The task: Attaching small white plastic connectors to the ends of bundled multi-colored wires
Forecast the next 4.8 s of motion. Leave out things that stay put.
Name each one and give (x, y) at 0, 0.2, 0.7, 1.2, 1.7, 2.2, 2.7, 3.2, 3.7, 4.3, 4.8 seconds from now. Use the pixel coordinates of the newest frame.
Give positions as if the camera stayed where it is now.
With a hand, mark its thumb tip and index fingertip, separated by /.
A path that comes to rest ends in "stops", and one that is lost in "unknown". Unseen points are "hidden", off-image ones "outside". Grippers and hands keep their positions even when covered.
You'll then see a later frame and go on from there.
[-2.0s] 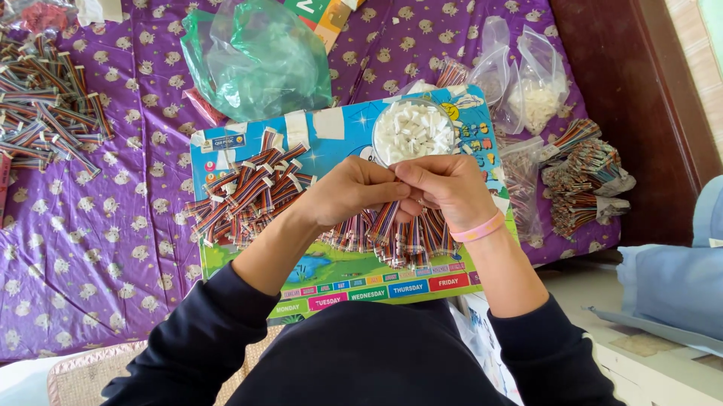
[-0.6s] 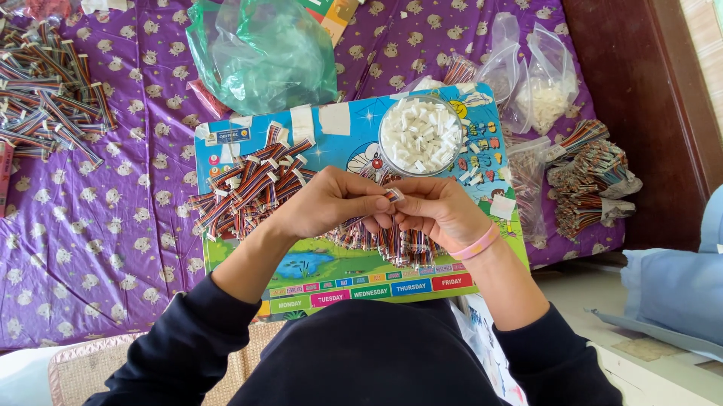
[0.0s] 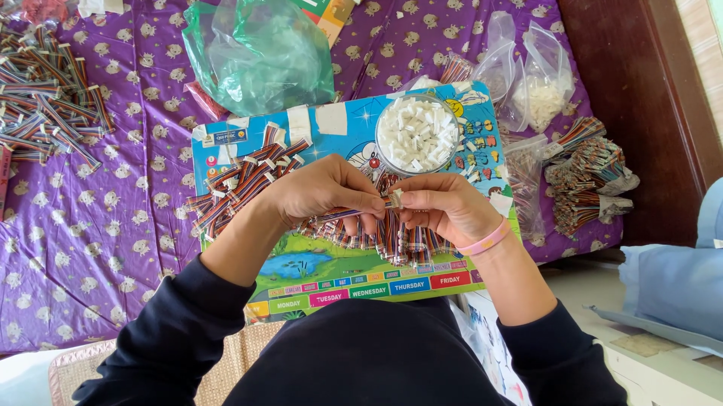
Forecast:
multi-colored wire bundle: (342, 213) (343, 214) (346, 212) (369, 197) (375, 197) (364, 195) (263, 172) hidden hidden hidden hidden
small white plastic connector: (396, 198) (397, 199) (399, 201) (393, 194) (392, 193) (375, 194) hidden hidden hidden hidden hidden
handful of white plastic connectors: hidden hidden hidden hidden hidden hidden hidden (409, 135) (419, 123) (420, 159) (448, 183)
left hand: (384, 208)/(389, 212) (383, 209)/(390, 212) (385, 212)/(390, 212) (385, 198)/(390, 204) (382, 199)/(392, 213) (367, 201)/(369, 221) (265, 177)/(266, 173) (301, 174)/(305, 164) (345, 165)/(350, 156) (400, 140)/(396, 128) (410, 154)/(419, 141)
right hand: (409, 198)/(398, 189) (404, 199)/(395, 188) (408, 201)/(399, 194) (399, 196)/(395, 189) (394, 194)/(392, 187) (376, 199)/(373, 194) (398, 153)/(388, 133) (406, 148)/(398, 142) (419, 117)/(416, 108) (420, 134)/(415, 141) (441, 156)/(431, 160)

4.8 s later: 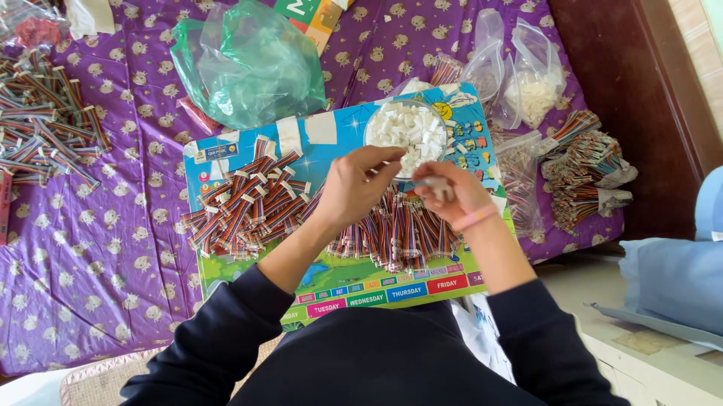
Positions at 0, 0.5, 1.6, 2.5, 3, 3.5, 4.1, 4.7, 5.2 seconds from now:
handful of white plastic connectors: (438, 189) hidden hidden (416, 205) (424, 216) (421, 221) (429, 221) stops
multi-colored wire bundle: hidden (439, 223) (384, 200) (358, 206) (355, 217) (348, 218) (333, 218) stops
small white plastic connector: hidden hidden hidden (403, 190) (392, 186) (390, 200) stops
left hand: (396, 164)/(404, 151) (419, 204)/(423, 201) (397, 172)/(408, 176) (381, 184)/(387, 187) (384, 200)/(391, 202) (380, 210)/(387, 212) (380, 212)/(382, 213) stops
right hand: (430, 162)/(420, 167) (444, 230)/(452, 233) (415, 173)/(404, 183) (408, 184)/(396, 176) (397, 192)/(387, 182) (395, 203)/(386, 195) (401, 203)/(391, 192) (401, 206)/(392, 193) (397, 208)/(389, 197)

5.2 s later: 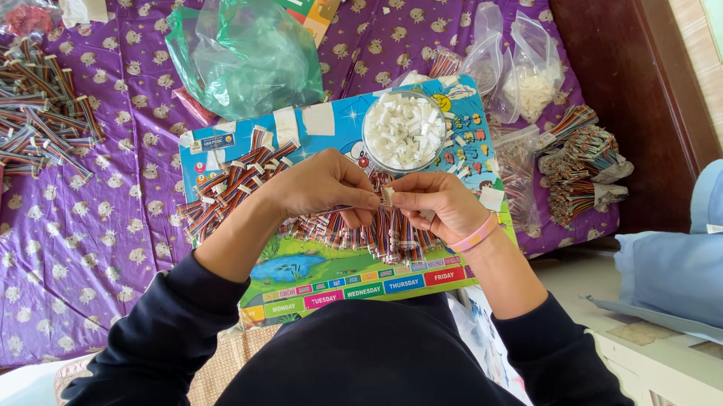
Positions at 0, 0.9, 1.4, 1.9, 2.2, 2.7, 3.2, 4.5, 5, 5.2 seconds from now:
multi-colored wire bundle: (336, 209) (373, 196) (372, 200) (364, 203) (360, 194) (257, 172) hidden hidden hidden hidden
multi-colored wire bundle: hidden hidden hidden hidden hidden hidden (411, 219) (362, 214) (361, 222) (358, 220)
small white plastic connector: hidden hidden hidden hidden hidden hidden hidden (409, 191) (398, 188) (394, 192)
left hand: (379, 205)/(381, 206) (380, 201)/(384, 209) (369, 197)/(375, 208) (359, 201)/(367, 220) (362, 200)/(358, 206) (266, 176)/(259, 164) (385, 211)/(385, 214) (387, 189)/(394, 195) (391, 204)/(397, 205) (384, 205)/(391, 203)
right hand: (394, 198)/(387, 188) (384, 200)/(384, 191) (381, 201)/(381, 195) (374, 205)/(374, 197) (375, 200)/(374, 192) (444, 213)/(461, 224) (420, 230)/(428, 251) (416, 191)/(406, 181) (400, 189)/(394, 188) (400, 204)/(391, 195)

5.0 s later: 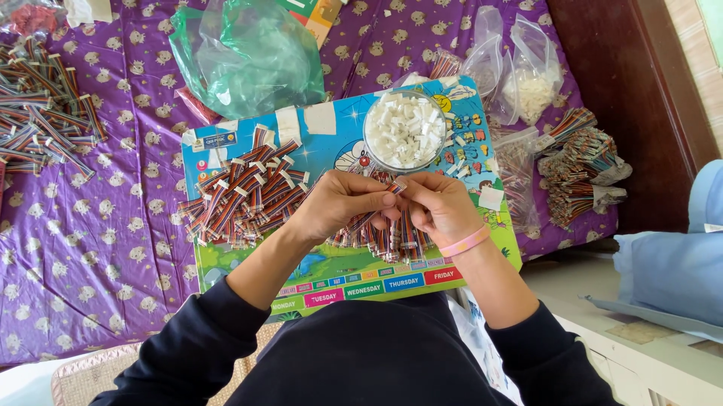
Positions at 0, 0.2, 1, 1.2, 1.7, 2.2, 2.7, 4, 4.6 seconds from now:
multi-colored wire bundle: (364, 218) (361, 215) (343, 215) (344, 213) (346, 212) (347, 212) (384, 205) (377, 197) (376, 198)
small white plastic connector: (401, 185) (397, 188) (400, 199) (400, 197) (399, 200) (399, 202) (398, 197) (392, 193) (387, 196)
left hand: (395, 200)/(400, 200) (388, 200)/(394, 198) (388, 209)/(390, 212) (388, 207)/(392, 209) (387, 210)/(390, 212) (388, 211)/(391, 211) (389, 206)/(393, 215) (376, 194)/(382, 207) (377, 197)/(378, 216)
right hand: (403, 186)/(397, 185) (403, 200)/(394, 192) (409, 198)/(398, 193) (409, 199)/(399, 191) (409, 204)/(401, 191) (407, 204)/(398, 193) (401, 201)/(399, 194) (392, 195)/(393, 188) (387, 197)/(389, 191)

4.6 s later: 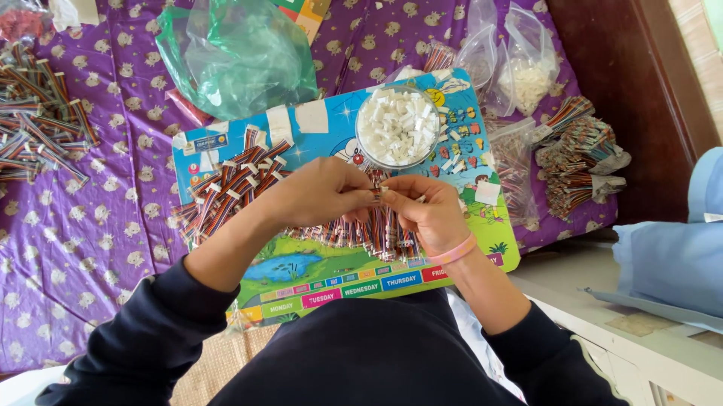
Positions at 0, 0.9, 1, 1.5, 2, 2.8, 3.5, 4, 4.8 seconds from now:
multi-colored wire bundle: (371, 195) (381, 179) (380, 178) (361, 186) hidden hidden hidden hidden hidden
small white plastic connector: (383, 192) (396, 180) (396, 179) (375, 187) hidden hidden hidden hidden hidden
multi-colored wire bundle: hidden hidden hidden hidden (394, 216) (394, 197) (384, 220) (357, 204) (350, 214)
small white plastic connector: hidden hidden hidden hidden hidden hidden hidden (410, 185) (393, 192)
left hand: (371, 194)/(373, 213) (375, 183)/(368, 186) (373, 182)/(367, 186) (361, 192)/(353, 196) (350, 201)/(347, 200) (398, 180)/(409, 183) (407, 192)/(418, 195) (380, 176)/(389, 175) (384, 204)/(389, 207)
right hand: (382, 193)/(385, 187) (395, 182)/(393, 177) (394, 181)/(392, 175) (382, 184)/(378, 186) (390, 217)/(400, 236) (396, 214)/(396, 219) (389, 174)/(381, 179) (411, 184)/(397, 169) (400, 188)/(390, 183)

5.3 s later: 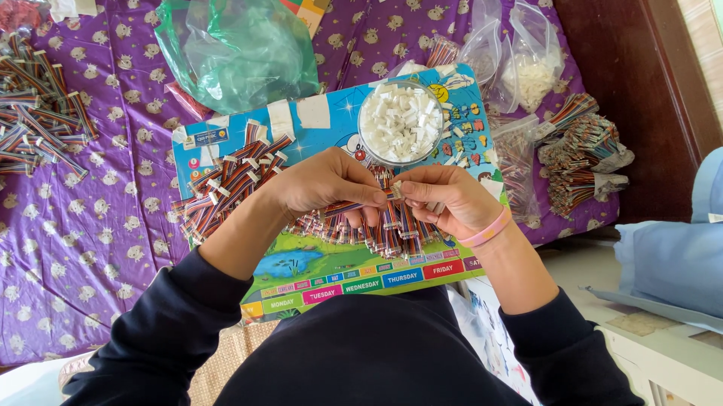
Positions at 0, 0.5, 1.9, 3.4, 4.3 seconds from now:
multi-colored wire bundle: (345, 208) (344, 210) (378, 189) (368, 182) hidden
small white plastic connector: (396, 189) (396, 191) (392, 183) (385, 179) hidden
left hand: (387, 202)/(391, 201) (386, 205)/(389, 205) (374, 190)/(389, 206) (373, 188)/(376, 193) (396, 179)/(410, 184)
right hand: (407, 190)/(397, 184) (405, 191)/(397, 184) (394, 186)/(394, 179) (384, 184)/(385, 179) (401, 193)/(390, 202)

